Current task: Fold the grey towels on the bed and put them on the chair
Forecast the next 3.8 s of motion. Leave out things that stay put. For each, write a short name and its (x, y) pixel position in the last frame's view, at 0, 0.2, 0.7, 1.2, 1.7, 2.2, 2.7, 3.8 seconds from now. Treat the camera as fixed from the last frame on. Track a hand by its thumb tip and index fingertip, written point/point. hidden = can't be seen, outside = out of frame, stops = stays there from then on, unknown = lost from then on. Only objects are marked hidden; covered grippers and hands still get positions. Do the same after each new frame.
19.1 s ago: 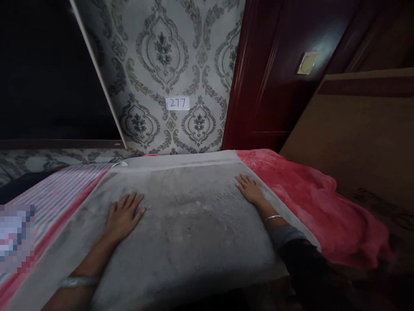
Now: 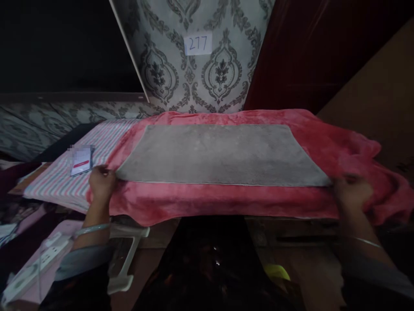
grey towel: (220, 154) (221, 153) (222, 156) (222, 156) (222, 155) (215, 152) (208, 152) (223, 156)
left hand: (114, 170)/(113, 166) (148, 159)/(147, 151) (152, 184)/(161, 179) (157, 173)/(163, 168) (154, 178)/(160, 174) (158, 178)/(163, 177) (212, 180)/(216, 178) (141, 172)/(146, 169)

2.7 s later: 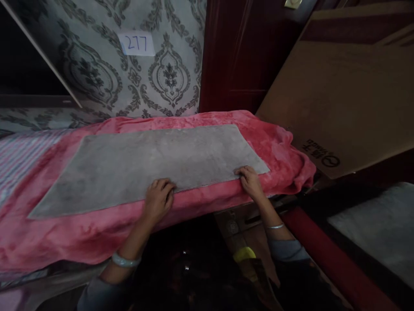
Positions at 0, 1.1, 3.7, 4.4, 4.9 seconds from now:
grey towel: (165, 162) (180, 165) (170, 162) stops
left hand: (173, 191)/(177, 188) (79, 202)/(88, 196) (151, 144)/(152, 137) (124, 143)/(122, 138) (110, 155)/(106, 147)
right hand: (242, 177)/(234, 175) (230, 171)/(226, 165) (184, 143)/(180, 136) (209, 135)/(210, 131) (222, 141)/(224, 137)

